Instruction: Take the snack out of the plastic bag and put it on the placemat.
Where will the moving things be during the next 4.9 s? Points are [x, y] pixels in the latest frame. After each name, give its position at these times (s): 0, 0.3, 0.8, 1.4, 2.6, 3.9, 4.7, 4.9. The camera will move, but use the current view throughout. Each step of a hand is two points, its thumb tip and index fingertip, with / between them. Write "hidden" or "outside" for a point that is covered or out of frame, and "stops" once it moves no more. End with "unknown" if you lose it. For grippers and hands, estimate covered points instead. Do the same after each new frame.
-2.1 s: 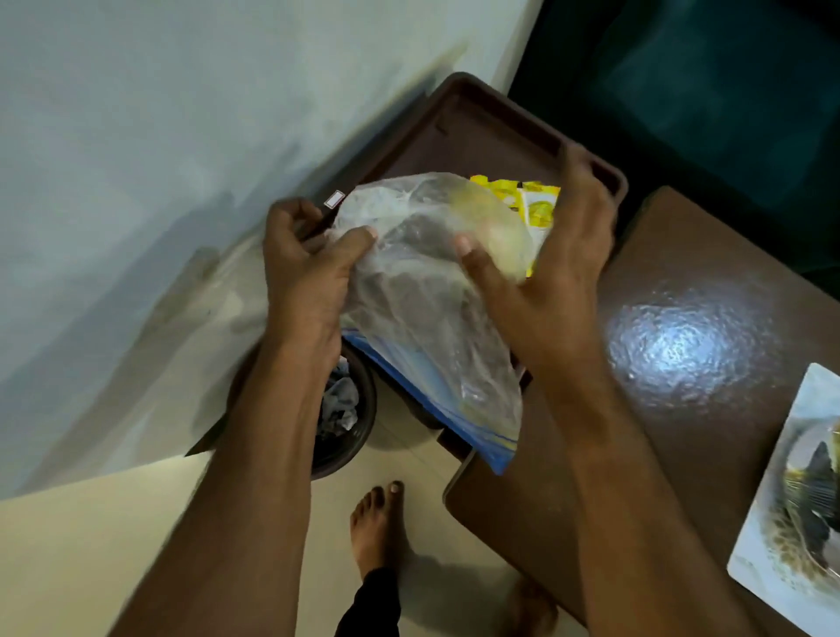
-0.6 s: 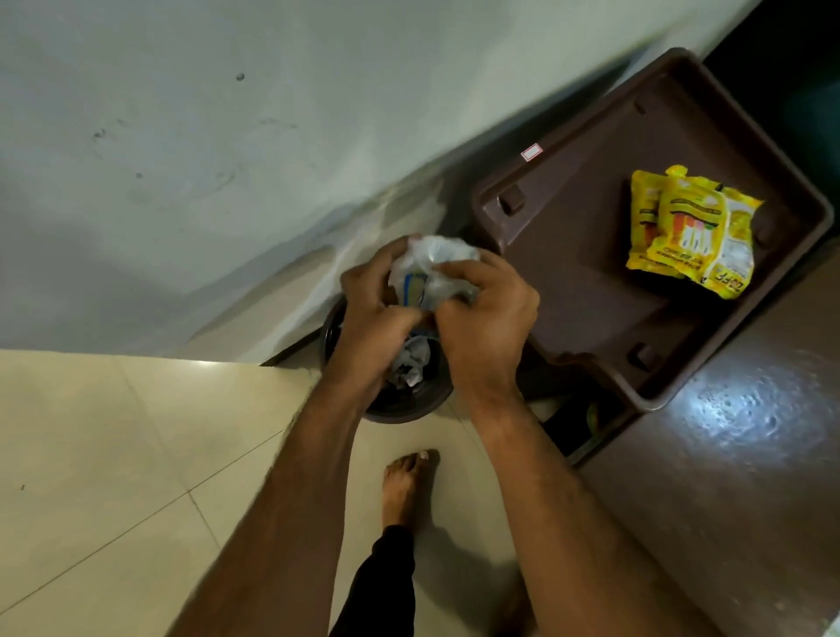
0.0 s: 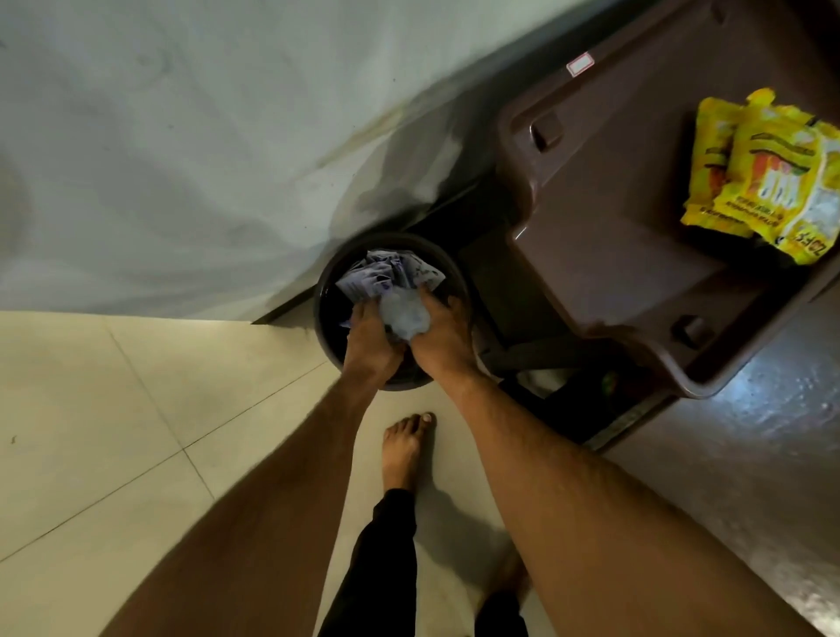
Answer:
clear plastic zip bag with blue seal: [404, 313] [400, 319] [359, 300] stops
yellow Zoff soya chunks packet: [785, 180] [785, 180] [785, 180] [785, 180] [723, 178] outside outside outside
yellow Zoff soya chunks packet: [711, 168] [711, 168] [711, 168] [711, 168] [711, 168] [711, 168] [798, 124] [830, 100]
left hand: [398, 329]/[382, 299] [389, 351]/[371, 296] [429, 313]/[406, 257] [711, 183]/[694, 105] [605, 163]/[660, 128] [709, 124]/[705, 167] [751, 105]/[734, 120] [721, 42]/[753, 139]
right hand: [416, 331]/[422, 285] [425, 358]/[419, 301] [434, 334]/[451, 267] [811, 233]/outside [737, 241]/[765, 190] [818, 188]/[790, 197] [839, 114]/outside outside

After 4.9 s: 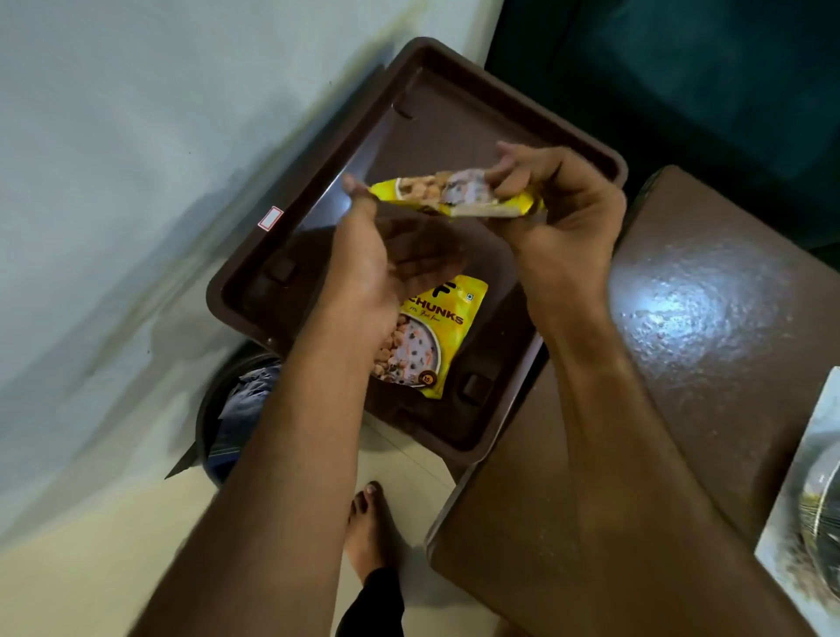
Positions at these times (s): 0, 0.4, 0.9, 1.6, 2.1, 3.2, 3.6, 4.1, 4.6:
yellow Zoff soya chunks packet: [420, 331] [420, 331] [420, 331] [420, 331] [413, 328] [723, 433] outside outside outside
yellow Zoff soya chunks packet: [453, 194] [454, 230] [486, 266] [474, 275] [500, 268] [712, 371] outside outside outside
left hand: [356, 176]/[437, 225] [408, 248]/[430, 201] [433, 174]/[438, 222] [423, 183]/[419, 239] [400, 272]/[359, 274] [562, 289]/[557, 291] outside/[818, 404] outside outside
right hand: [478, 203]/[499, 181] [554, 262]/[544, 206] [547, 213]/[524, 240] [534, 215]/[516, 246] [570, 224]/[551, 245] [721, 338]/[727, 320] outside outside outside

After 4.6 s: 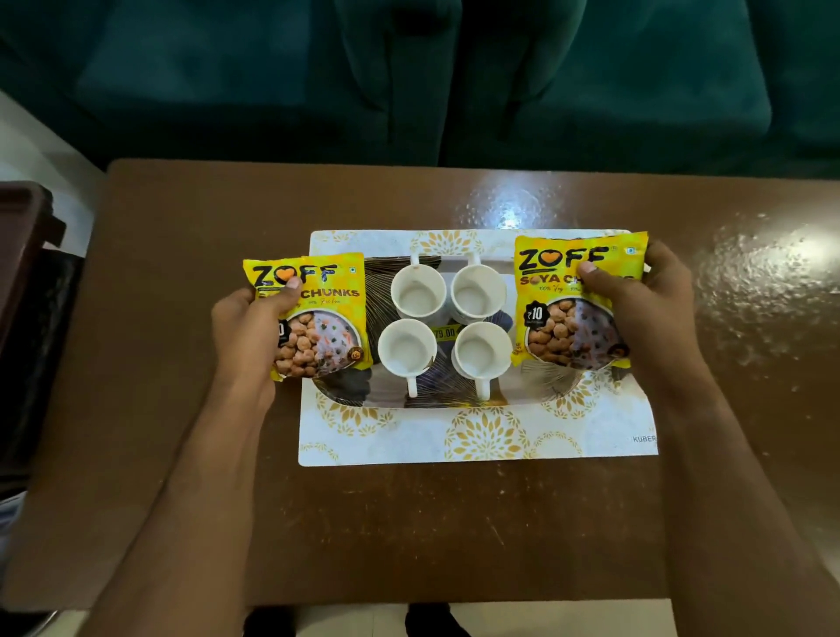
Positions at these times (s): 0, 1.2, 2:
yellow Zoff soya chunks packet: [310, 317] [347, 323] [351, 324]
yellow Zoff soya chunks packet: [576, 301] [537, 318] [535, 317]
left hand: [304, 284]/[302, 289] [337, 297]/[310, 296] [344, 307]/[308, 297]
right hand: [583, 266]/[594, 252] [541, 293]/[581, 266] [539, 292]/[576, 268]

